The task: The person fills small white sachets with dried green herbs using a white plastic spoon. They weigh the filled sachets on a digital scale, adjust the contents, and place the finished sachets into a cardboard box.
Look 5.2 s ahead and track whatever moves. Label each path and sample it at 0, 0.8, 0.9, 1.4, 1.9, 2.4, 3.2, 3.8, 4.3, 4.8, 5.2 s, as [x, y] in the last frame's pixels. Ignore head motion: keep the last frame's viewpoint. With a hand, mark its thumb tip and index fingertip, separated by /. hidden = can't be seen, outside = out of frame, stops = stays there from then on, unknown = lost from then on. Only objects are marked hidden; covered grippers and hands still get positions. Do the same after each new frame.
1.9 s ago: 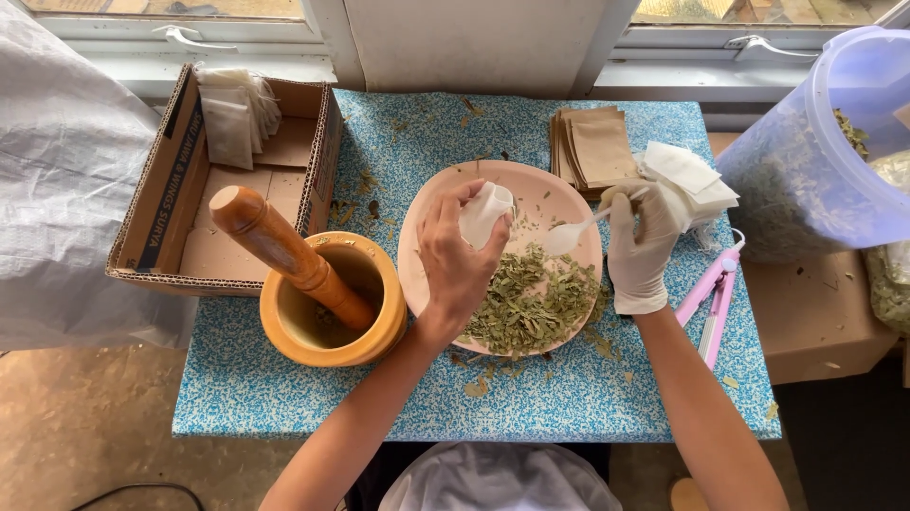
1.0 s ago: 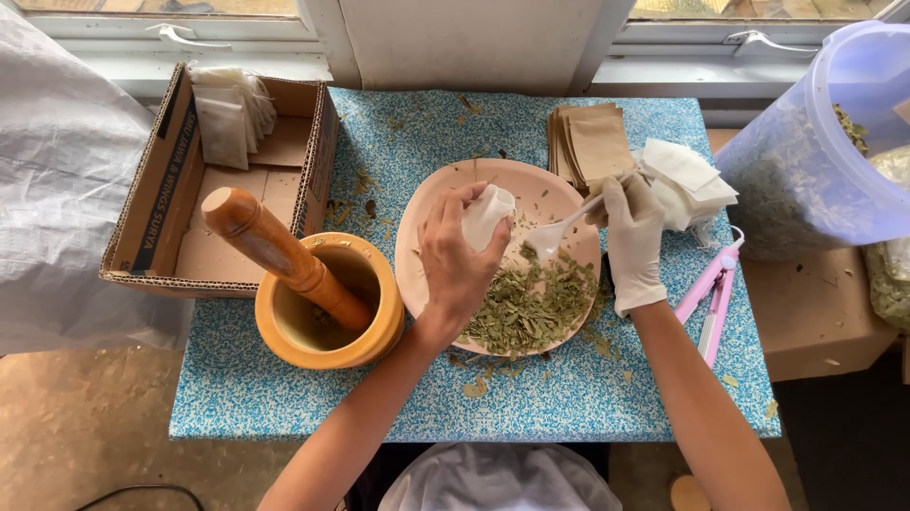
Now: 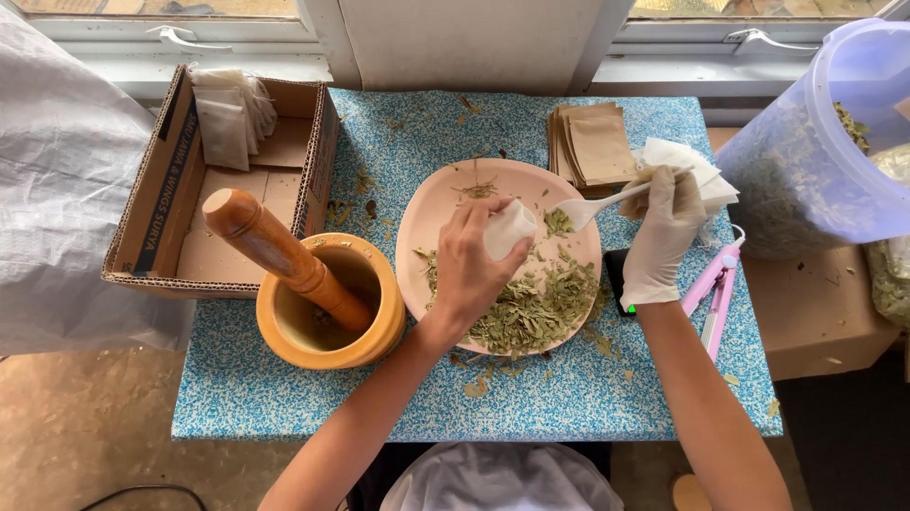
white plastic spoon: [607, 202] [575, 235] [584, 230] [523, 253] [577, 232] [564, 238] [536, 222] [584, 215] [601, 210] [568, 229] [579, 223]
small white sachet: [508, 230] [513, 233] [507, 232] [464, 205] [473, 209] [472, 209] [474, 209] [488, 217] [517, 238] stops
left hand: [525, 240]/[505, 203] [526, 247]/[515, 211] [524, 242]/[511, 205] [489, 204]/[455, 173] [496, 210]/[467, 181] [496, 208]/[465, 179] [497, 209]/[467, 180] [509, 220]/[484, 189] [537, 257]/[522, 217] [533, 254]/[526, 216] [520, 262]/[512, 217]
right hand: [664, 168]/[639, 177] [592, 241]/[594, 231] [606, 235]/[603, 225] [549, 217]/[537, 226] [604, 188]/[596, 206] [582, 198]/[573, 209] [555, 197]/[544, 199] [624, 178]/[602, 192] [653, 179]/[624, 199] [583, 213]/[579, 219] [604, 205]/[596, 217]

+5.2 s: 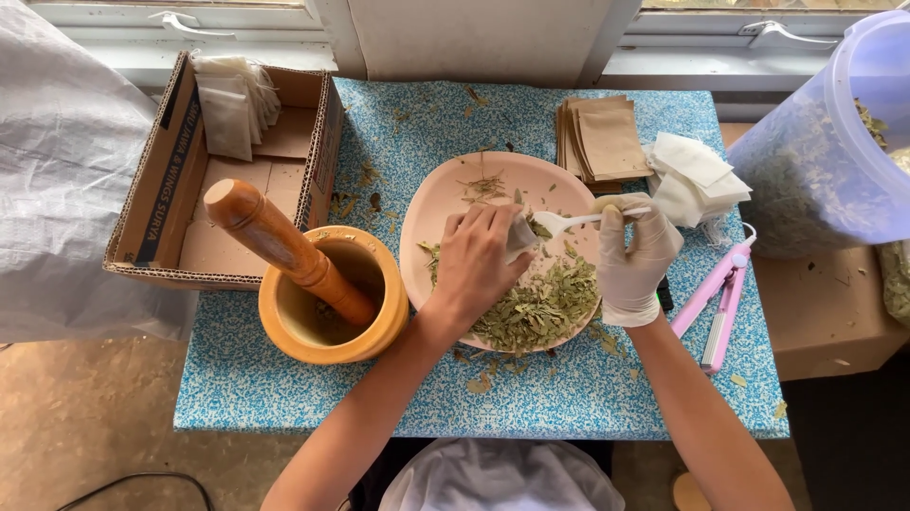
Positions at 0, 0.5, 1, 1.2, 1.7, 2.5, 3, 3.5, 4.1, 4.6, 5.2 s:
white plastic spoon: [587, 219] [592, 221] [589, 214] [582, 218] [579, 218] [561, 226] [543, 242] [551, 249] [571, 223] [551, 232] [620, 201]
small white sachet: [520, 237] [528, 236] [524, 238] [522, 242] [534, 229] [486, 202] [486, 204] [490, 205] [489, 206] [491, 208] [517, 227]
left hand: [525, 257]/[518, 212] [531, 252]/[532, 217] [524, 219]/[523, 211] [515, 221]/[518, 225] [553, 248]/[537, 202] [510, 208]/[479, 175] [512, 214]/[480, 176] [518, 214]/[484, 177] [511, 210]/[486, 180] [510, 214]/[490, 182] [533, 240]/[515, 203]
right hand: [613, 200]/[604, 213] [632, 199]/[614, 210] [624, 191]/[610, 197] [614, 194]/[598, 204] [606, 199]/[595, 206] [606, 183]/[590, 199] [559, 209]/[549, 219] [561, 209]/[550, 218] [603, 177]/[584, 192] [563, 193]/[553, 210] [678, 172]/[650, 182]

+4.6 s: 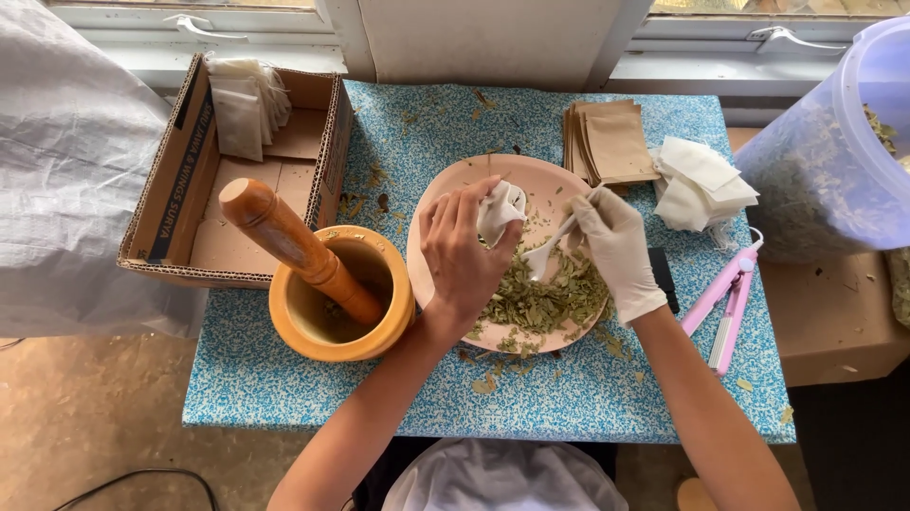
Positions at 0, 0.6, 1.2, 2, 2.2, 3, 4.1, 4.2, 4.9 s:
white plastic spoon: [559, 234] [627, 204] [595, 228] [574, 214] [549, 229] [560, 222] [619, 209] [612, 215] [602, 221]
small white sachet: [499, 210] [525, 229] [532, 234] [500, 211] [494, 205] [496, 205] [530, 238] [530, 239] [535, 245]
left hand: [518, 216]/[499, 184] [540, 242]/[523, 205] [538, 249]/[531, 209] [531, 217]/[497, 182] [526, 211]/[485, 175] [527, 213]/[485, 175] [551, 258]/[531, 211] [548, 260]/[530, 212] [545, 231]/[534, 209]
right hand: [570, 196]/[561, 212] [686, 176]/[658, 185] [616, 212]/[607, 218] [608, 187]/[595, 197] [571, 200]/[566, 211] [586, 189]/[574, 201] [676, 179]/[644, 197] [661, 187]/[633, 203] [642, 209]/[621, 214]

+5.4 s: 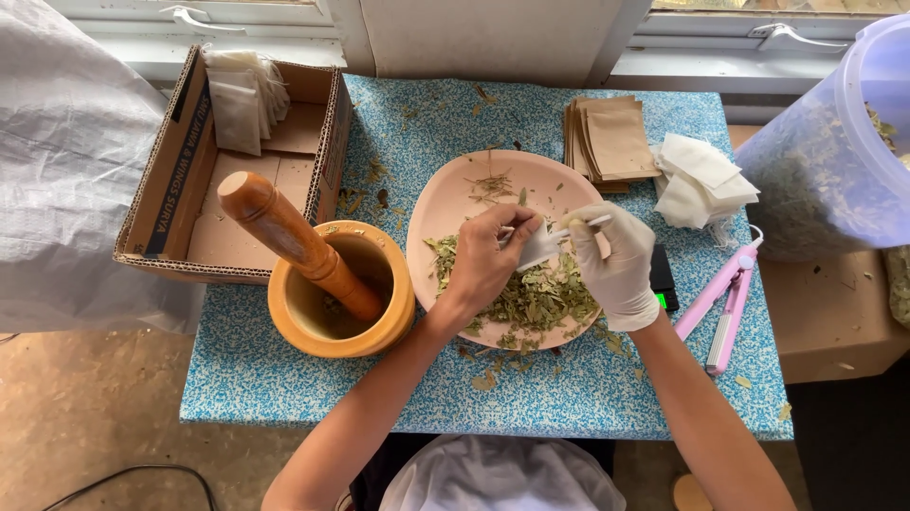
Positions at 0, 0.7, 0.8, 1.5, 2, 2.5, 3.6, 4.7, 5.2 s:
white plastic spoon: [566, 233] [598, 220] [611, 218] [633, 208] [634, 206] [624, 210] [544, 234] [579, 231] [546, 237]
small white sachet: [536, 246] [544, 228] [542, 224] [531, 219] [537, 225] [535, 224] [504, 196] stops
left hand: [535, 223]/[538, 223] [538, 243]/[541, 211] [534, 241]/[535, 210] [533, 235]/[524, 205] [538, 239]/[532, 210] [535, 239]/[527, 211] [515, 210]/[495, 180] stops
right hand: [577, 214]/[567, 227] [639, 205]/[616, 212] [657, 206]/[634, 208] [696, 196]/[669, 202] [694, 200]/[668, 196] [679, 207]/[654, 200] [561, 203]/[550, 215] [602, 182]/[587, 203] [561, 201]/[551, 216]

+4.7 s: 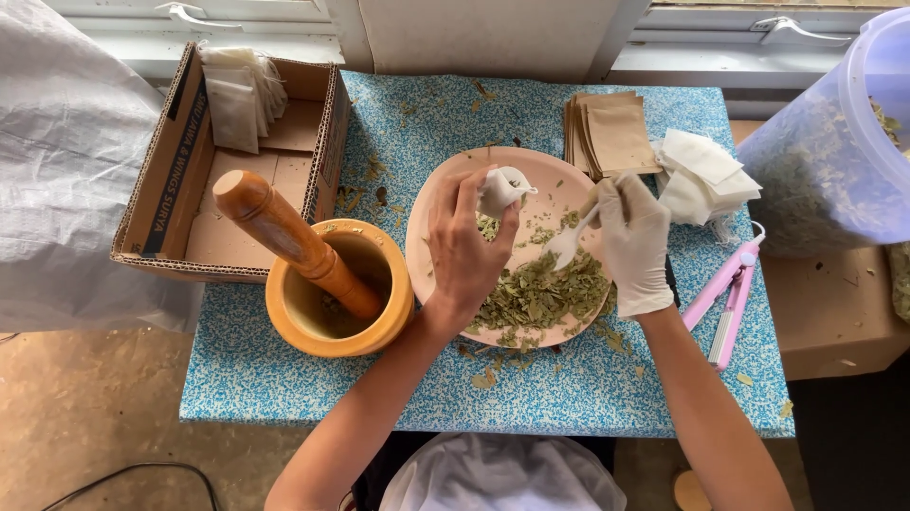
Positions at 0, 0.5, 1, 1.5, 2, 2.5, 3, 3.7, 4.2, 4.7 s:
white plastic spoon: [579, 229] [545, 234] [603, 208] [628, 197] [629, 193] [637, 192] [642, 190] [635, 192] [635, 192] [627, 200]
small white sachet: [502, 192] [502, 192] [509, 198] [530, 222] [535, 220] [543, 214] [549, 222] [553, 236] [549, 233] [545, 227]
left hand: [515, 204]/[491, 176] [512, 206]/[491, 173] [520, 214]/[501, 182] [539, 241]/[531, 206] [545, 232]/[522, 203] [543, 235]/[528, 214] [560, 242]/[549, 216] [570, 262]/[547, 220] [546, 248]/[543, 221] [549, 243]/[541, 217]
right hand: [602, 178]/[587, 200] [560, 197]/[550, 213] [650, 173]/[626, 184] [687, 169]/[658, 178] [684, 171]/[655, 175] [691, 170]/[664, 174] [707, 170]/[678, 175] [699, 172]/[668, 175] [699, 174]/[670, 177] [682, 172]/[652, 184]

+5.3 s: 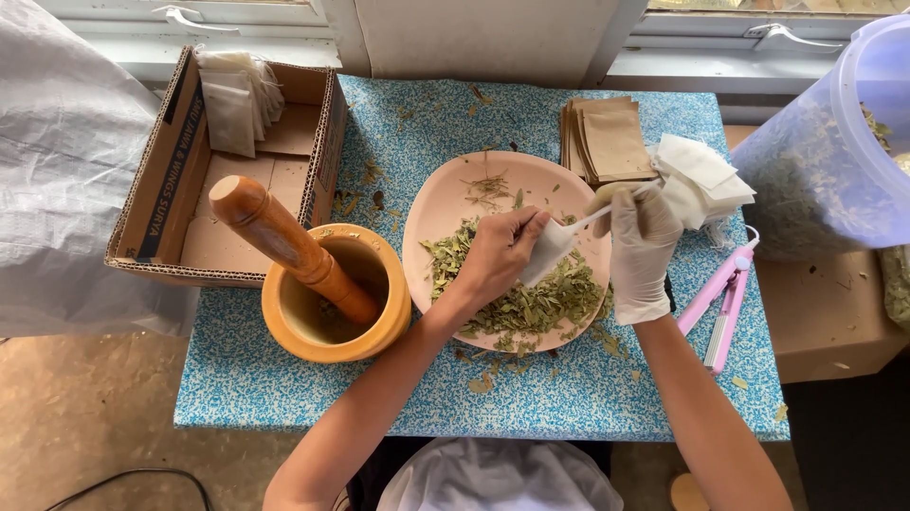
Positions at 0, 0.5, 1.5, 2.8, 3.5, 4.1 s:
white plastic spoon: [593, 216] [584, 223] [553, 231] [547, 243] [546, 247] [547, 257]
small white sachet: [547, 250] [544, 249] [533, 207] [557, 216] [562, 221] [569, 216]
left hand: [546, 209]/[541, 247] [541, 210]/[540, 244] [509, 184]/[538, 175] [554, 220]/[540, 224] [552, 222]/[545, 229] [573, 247]/[560, 231]
right hand: [621, 183]/[594, 207] [603, 195]/[584, 211] [569, 202]/[596, 172] [566, 204]/[565, 201] [576, 203]/[574, 201] [595, 190]/[593, 185]

